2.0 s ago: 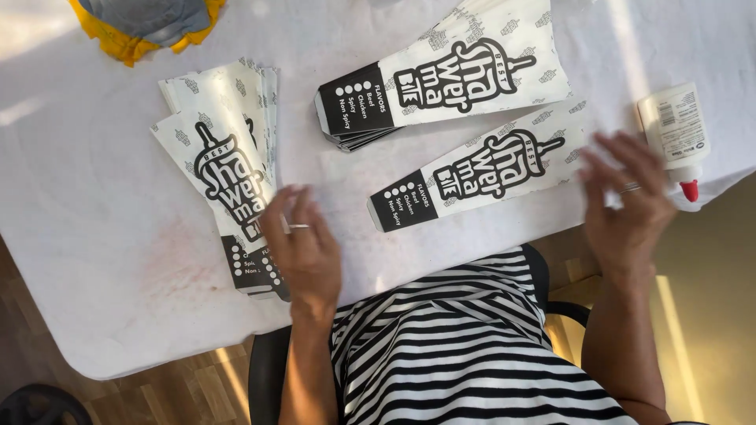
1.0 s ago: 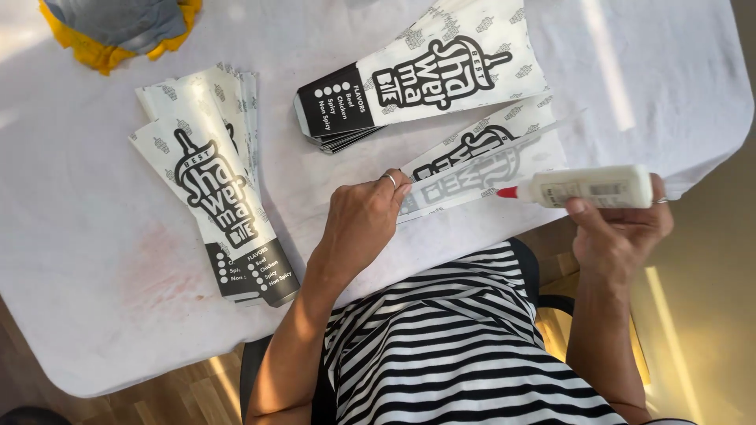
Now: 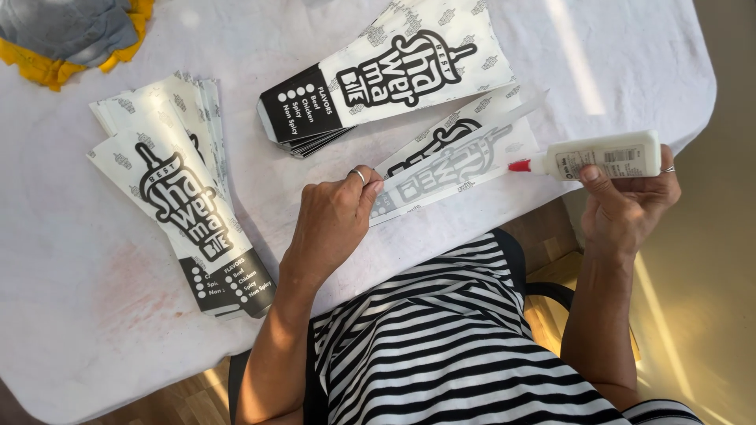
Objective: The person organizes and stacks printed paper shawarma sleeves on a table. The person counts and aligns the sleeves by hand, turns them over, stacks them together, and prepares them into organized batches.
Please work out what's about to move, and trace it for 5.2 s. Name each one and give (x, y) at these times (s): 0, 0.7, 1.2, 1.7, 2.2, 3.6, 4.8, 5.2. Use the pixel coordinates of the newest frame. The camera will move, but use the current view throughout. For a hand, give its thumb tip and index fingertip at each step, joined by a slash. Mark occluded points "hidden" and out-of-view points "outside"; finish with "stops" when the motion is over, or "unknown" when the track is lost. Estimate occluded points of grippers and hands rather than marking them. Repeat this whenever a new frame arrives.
white glue bottle with red tip: (594, 158) (420, 200) (605, 117) (603, 128) (603, 128) (603, 128) (604, 133) (564, 181)
printed paper shawarma sleeve: (446, 163) (448, 156) (443, 163) (444, 164) (442, 166) (437, 201) (188, 220) (188, 220)
printed paper shawarma sleeve: (387, 76) (387, 76) (387, 76) (387, 76) (387, 76) (387, 76) (436, 169) (432, 170)
left hand: (377, 184)/(370, 191) (377, 182)/(376, 186) (390, 210)/(397, 213) (398, 214)/(400, 211) (420, 244)/(420, 203) (410, 255)/(398, 217) (392, 222)/(378, 207) (372, 200)/(361, 213)
right hand: (581, 172)/(621, 168) (419, 214)/(443, 183) (560, 136)/(568, 130) (508, 167)/(502, 174) (447, 241)/(445, 180) (447, 215)/(504, 100) (586, 145)/(621, 119) (557, 197)/(581, 173)

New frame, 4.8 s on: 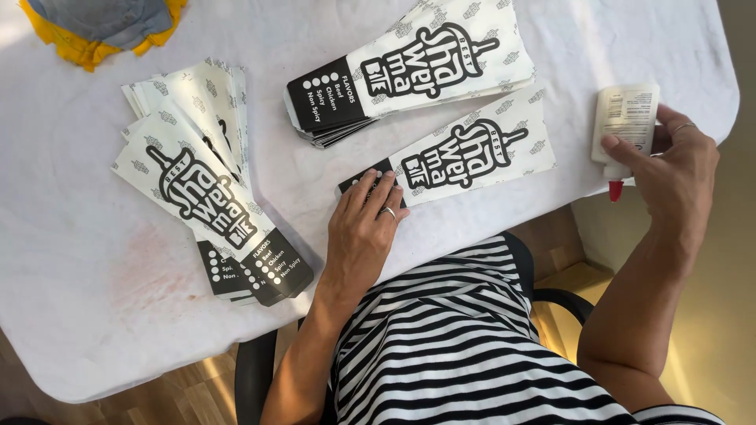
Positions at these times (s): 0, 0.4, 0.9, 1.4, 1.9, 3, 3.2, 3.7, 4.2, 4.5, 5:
white glue bottle with red tip: (624, 131) (585, 173) (623, 164) (633, 160) (458, 190) (635, 133) stops
printed paper shawarma sleeve: (455, 159) (451, 160) (458, 159) (456, 159) (466, 152) (456, 155) (456, 156) (453, 155) (452, 194) stops
left hand: (409, 211)/(395, 195) (391, 187)/(379, 200) (389, 182)/(382, 186) (389, 180)/(382, 186) (382, 169)/(383, 175) (406, 204)/(409, 202) (407, 204)/(409, 202) (422, 228)/(426, 194) (420, 248)/(425, 225) (414, 217)/(405, 199) (361, 241)/(338, 206)
right hand: (605, 142)/(641, 118) (576, 190)/(601, 167) (613, 175)/(648, 175) (618, 171)/(658, 175) (452, 204)/(476, 179) (523, 168)/(517, 171) (522, 168)/(518, 170) (514, 203)/(531, 154) (460, 189)/(474, 142) (476, 191)/(506, 129) (473, 194)/(516, 127)

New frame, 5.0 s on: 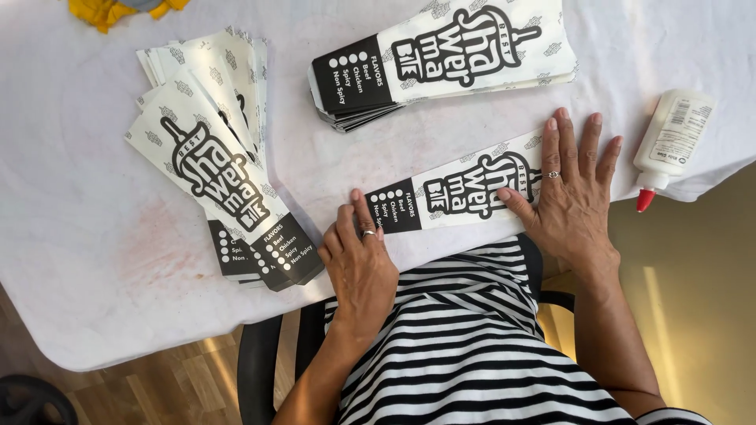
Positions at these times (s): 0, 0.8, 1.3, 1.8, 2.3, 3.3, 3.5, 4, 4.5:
white glue bottle with red tip: (672, 141) (672, 141) (669, 145) (619, 190) (693, 169) (466, 194) (466, 188) (678, 142) (683, 142)
printed paper shawarma sleeve: (475, 189) (273, 202) (258, 183) stops
printed paper shawarma sleeve: (446, 57) (474, 135) (492, 159) (492, 155) (488, 153) (497, 143) (504, 139) (487, 152) (485, 156)
left hand: (375, 231)/(355, 194) (251, 219)/(211, 206) (408, 198)/(410, 170) (418, 179)/(416, 186) (410, 174)/(407, 188) (412, 158)/(411, 165) (419, 171)/(414, 174) (432, 202)/(433, 198) (440, 220)/(456, 189)
right hand: (497, 192)/(551, 124) (506, 163)/(498, 158) (652, 152)/(709, 127) (602, 210)/(647, 180) (667, 180)/(730, 170) (451, 213)/(478, 183) (457, 205)/(484, 173) (659, 137)/(677, 129) (478, 218)/(483, 167)

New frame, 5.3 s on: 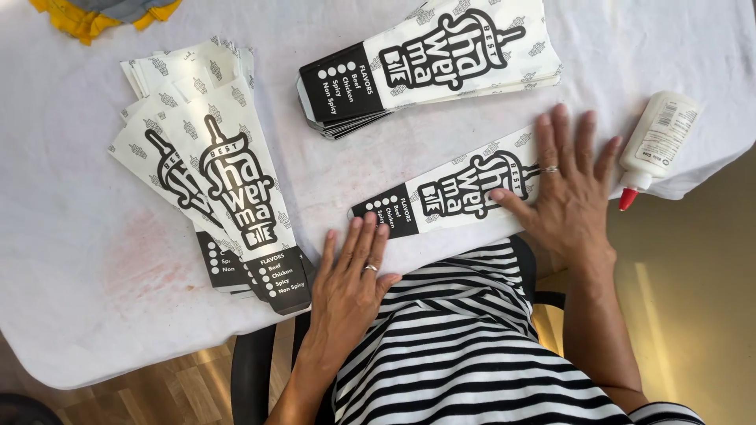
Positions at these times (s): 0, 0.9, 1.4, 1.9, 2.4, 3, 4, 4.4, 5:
white glue bottle with red tip: (658, 141) (658, 141) (657, 123) (667, 151) (594, 184) (702, 168) (448, 198) (677, 141) (679, 135)
printed paper shawarma sleeve: (470, 189) (256, 211) (242, 180) stops
printed paper shawarma sleeve: (433, 57) (435, 77) (479, 153) (480, 156) (480, 156) (489, 156) (493, 147) (478, 158) (484, 155)
left hand: (403, 275)/(385, 226) (233, 229)/(201, 222) (403, 209)/(397, 187) (426, 210)/(427, 191) (414, 191)/(409, 196) (407, 178)/(402, 185) (403, 172)/(405, 173) (427, 203)/(420, 211) (430, 205)/(424, 212)
right hand: (485, 195)/(532, 119) (469, 103)/(456, 87) (607, 141)/(635, 118) (651, 164)/(672, 143) (582, 208)/(620, 175) (678, 177)/(749, 163) (438, 218)/(460, 184) (688, 131)/(710, 112) (547, 170)/(546, 171)

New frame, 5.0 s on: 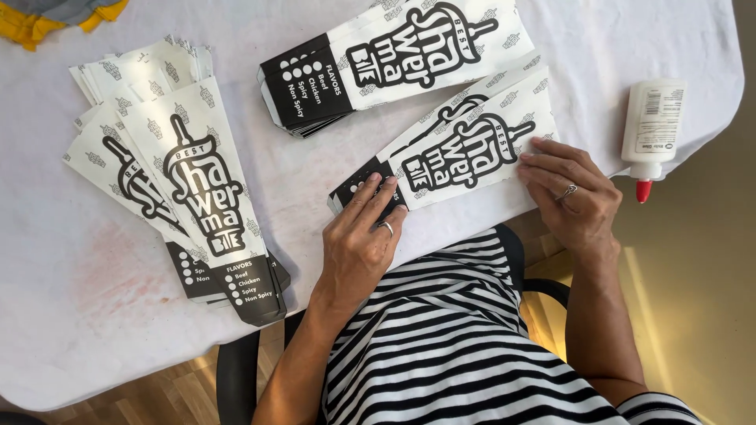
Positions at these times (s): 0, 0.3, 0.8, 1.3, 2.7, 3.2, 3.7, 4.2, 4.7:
white glue bottle with red tip: (653, 130) (653, 130) (653, 130) (653, 130) (674, 150) (568, 189) (534, 194) (619, 173) (587, 175)
printed paper shawarma sleeve: (455, 159) (452, 160) (449, 187) (447, 190) (172, 207) stops
printed paper shawarma sleeve: (443, 120) (443, 121) (438, 136) (438, 138) (425, 170) (422, 169) (428, 171) stops
left hand: (404, 209)/(398, 217) (408, 220)/(415, 199) (401, 257)/(394, 226) (374, 228)/(398, 195) (378, 223)/(372, 212) (370, 221)/(367, 221) (366, 201)/(357, 201) (356, 194)/(353, 196) (354, 189)/(350, 193)
right hand: (520, 170)/(520, 171) (482, 192)/(487, 167) (513, 183)/(523, 147) (514, 153)/(536, 109) (678, 156)/(708, 134) (562, 210)/(598, 178) (528, 215)/(562, 186) (609, 185)/(660, 173) (577, 189)/(613, 183)

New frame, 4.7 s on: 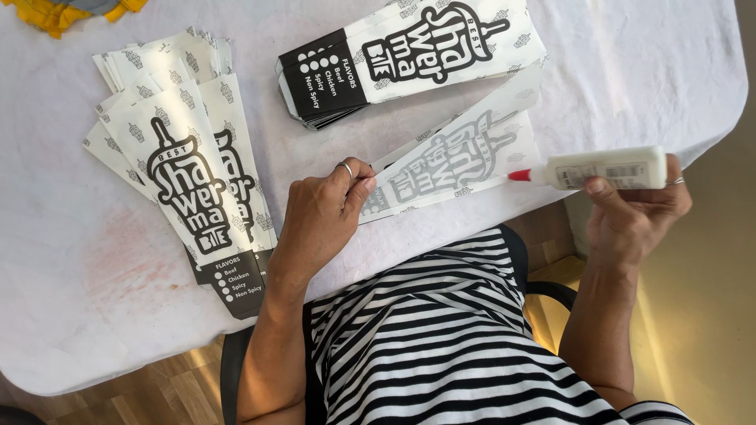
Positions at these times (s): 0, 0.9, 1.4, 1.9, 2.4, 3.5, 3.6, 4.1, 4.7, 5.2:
white glue bottle with red tip: (598, 170) (509, 169) (627, 132) stops
printed paper shawarma sleeve: (443, 163) (440, 159) (439, 163) (438, 163) (440, 166) (439, 171) (436, 169) (431, 184) (414, 194) (270, 221)
printed paper shawarma sleeve: (416, 51) (416, 51) (416, 51) (416, 51) (416, 51) (416, 51) (416, 51) (416, 51) (416, 51) (437, 114)
left hand: (369, 179)/(365, 183) (385, 203)/(385, 201) (392, 212)/(393, 211) (394, 210)/(392, 212) (406, 235)/(409, 204) (407, 199)/(379, 164) (389, 213)/(359, 181) (382, 222)/(352, 184) (400, 246)/(322, 204) (249, 237)/(225, 216)
right hand: (588, 185)/(623, 179) (507, 179)/(544, 139) (535, 169)/(535, 169) (514, 174)/(507, 178) (472, 220)/(464, 188) (474, 161)/(510, 92) (472, 165)/(509, 92) (396, 232)/(395, 159) (468, 151)/(509, 93) (454, 140)/(444, 124)

